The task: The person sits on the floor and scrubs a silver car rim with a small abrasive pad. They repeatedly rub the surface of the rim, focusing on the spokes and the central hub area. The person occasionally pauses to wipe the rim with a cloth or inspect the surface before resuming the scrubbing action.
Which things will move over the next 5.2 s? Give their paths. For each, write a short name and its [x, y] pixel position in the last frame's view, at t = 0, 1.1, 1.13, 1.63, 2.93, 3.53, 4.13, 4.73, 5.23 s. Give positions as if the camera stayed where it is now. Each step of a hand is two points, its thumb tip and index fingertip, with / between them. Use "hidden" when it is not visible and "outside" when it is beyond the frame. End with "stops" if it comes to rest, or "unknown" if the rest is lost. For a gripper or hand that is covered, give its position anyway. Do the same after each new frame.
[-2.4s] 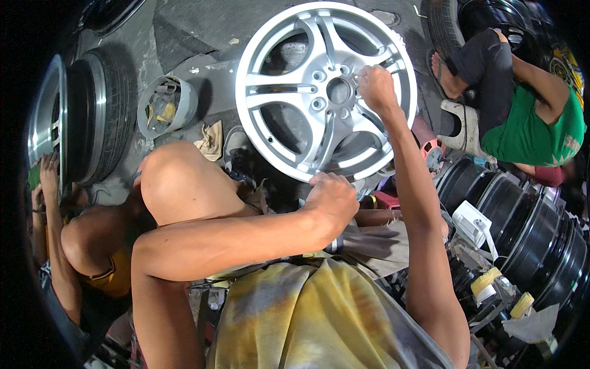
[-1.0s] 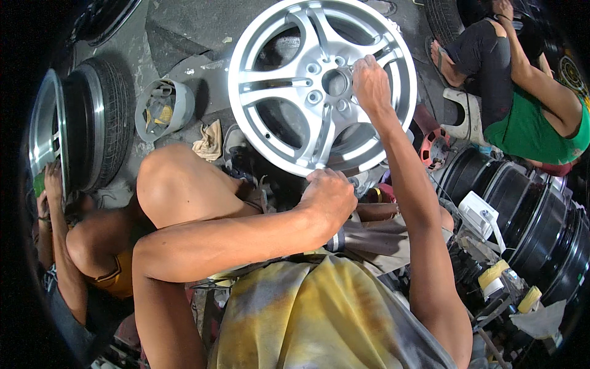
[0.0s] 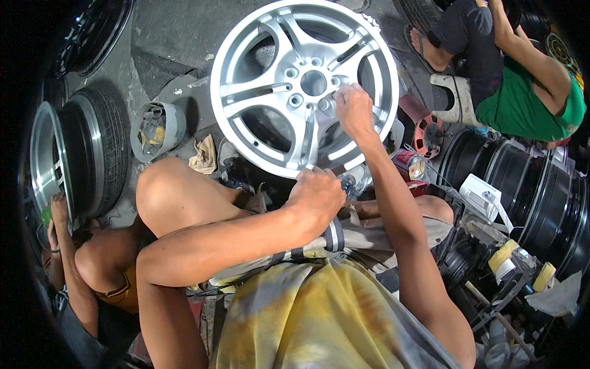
left hand: [314, 202]/[315, 197] [317, 203]/[316, 198] [318, 204]/[317, 198] [318, 203]/[317, 198] [319, 203]/[320, 194] [315, 207]/[314, 200] [300, 218]/[297, 212] [291, 180]/[289, 173] [275, 107]/[284, 96]
right hand: [339, 94]/[339, 94] [339, 96]/[340, 94] [339, 98]/[340, 95] [338, 96]/[339, 95] [319, 115]/[316, 107] [316, 110]/[317, 109] [384, 122]/[388, 121] [421, 140]/[427, 138] [482, 223]/[481, 221]

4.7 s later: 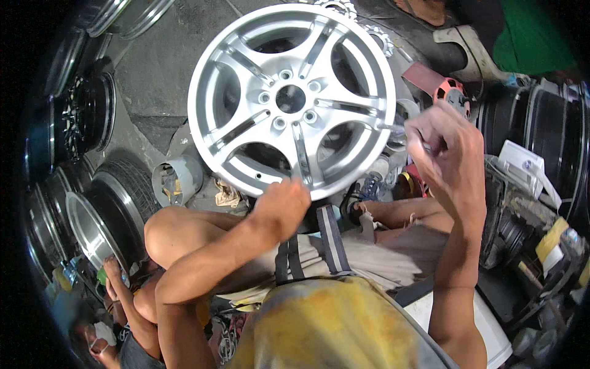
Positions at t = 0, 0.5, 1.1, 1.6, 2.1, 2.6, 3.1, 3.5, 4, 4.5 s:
left hand: [299, 204]/[297, 197] [266, 134]/[272, 120] [261, 139]/[269, 125] [273, 194]/[282, 179] [275, 183]/[277, 170] [286, 187]/[290, 169] [290, 200]/[294, 176] [267, 186]/[275, 159] [268, 183]/[274, 155] [281, 189]/[278, 175]
right hand: [417, 137]/[424, 133] [516, 227]/[516, 222] [448, 214]/[448, 214] [441, 208]/[441, 207] [390, 222]/[394, 221] [388, 218]/[390, 218] [373, 228]/[377, 229] [366, 224]/[371, 226] [348, 221]/[353, 222] [365, 228]/[367, 224]

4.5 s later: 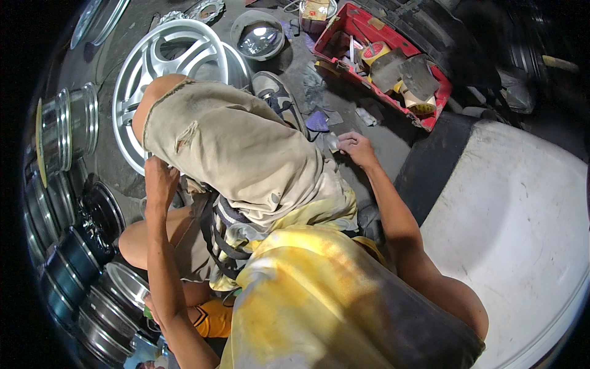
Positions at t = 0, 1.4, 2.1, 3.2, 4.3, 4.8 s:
small gray sandpaper piece: [331, 142] [283, 64] [214, 41] hidden hidden hidden
left hand: [177, 160]/[171, 152] [164, 147]/[163, 139] [158, 156]/[156, 152] [176, 160]/[174, 157] [176, 164]/[175, 158] [178, 160]/[177, 153]
right hand: [337, 145]/[338, 141] [324, 80]/[324, 83] [272, 48]/[265, 41] [262, 53]/[262, 49] [264, 42]/[264, 33] [265, 40]/[270, 36]

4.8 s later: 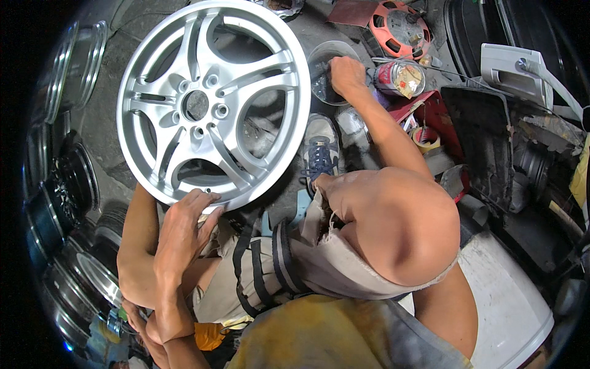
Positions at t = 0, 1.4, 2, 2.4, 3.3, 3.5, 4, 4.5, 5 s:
left hand: [219, 210]/[216, 199] [219, 209]/[216, 194] [219, 214]/[218, 198] [220, 214]/[219, 197] [221, 215]/[221, 196] [219, 216]/[219, 197] [220, 217]/[218, 200] [220, 216]/[219, 199] [241, 237]/[241, 218]
right hand: [330, 71]/[337, 68] [330, 71]/[330, 66] [358, 82]/[353, 77] [341, 87]/[350, 76] [330, 92]/[319, 78] [325, 76]/[325, 69] [343, 69]/[338, 66] [346, 72]/[347, 68] [350, 84]/[350, 76]

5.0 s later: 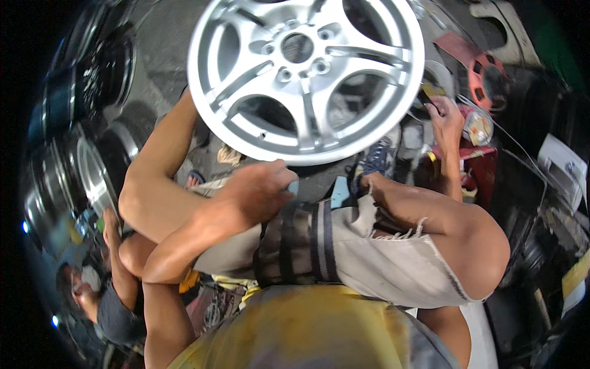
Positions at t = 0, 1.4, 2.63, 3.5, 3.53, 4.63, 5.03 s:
crumpled beige cloth: [229, 154] [229, 154] [229, 154] [131, 174] [117, 177] [271, 224] [280, 229]
left hand: [282, 198]/[291, 179] [271, 247]/[281, 238] [207, 162]/[206, 158] [119, 175]/[126, 161] [109, 177]/[115, 163] [274, 227]/[264, 208] [286, 215]/[277, 210]
right hand: [430, 105]/[433, 98] [401, 108]/[405, 109] [184, 157]/[187, 144] [422, 122]/[422, 117] [422, 121]/[422, 116] [336, 210]/[335, 201] [290, 227]/[280, 219]

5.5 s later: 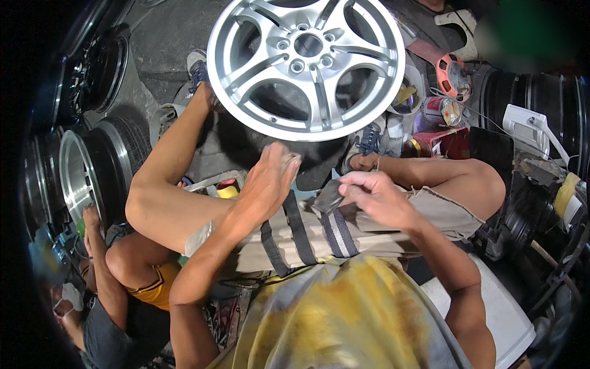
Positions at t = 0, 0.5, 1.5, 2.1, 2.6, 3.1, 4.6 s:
crumpled beige cloth: [289, 161] [282, 116] [273, 57] [233, 65] [291, 119] stops
small gray sandpaper piece: [329, 196] [388, 155] [411, 80] [360, 89] [331, 112] [335, 114] [328, 105]
left hand: [297, 160]/[289, 157] [259, 139]/[265, 132] [267, 54]/[260, 54] [268, 64]/[258, 60] [325, 106]/[320, 109] [324, 114]/[317, 118] [326, 104]/[320, 105]
right hand: [344, 190]/[336, 189] [399, 147]/[392, 142] [414, 67]/[411, 74] [377, 80]/[371, 76] [338, 111]/[339, 115] [340, 116]/[347, 118] [339, 115]/[336, 107]

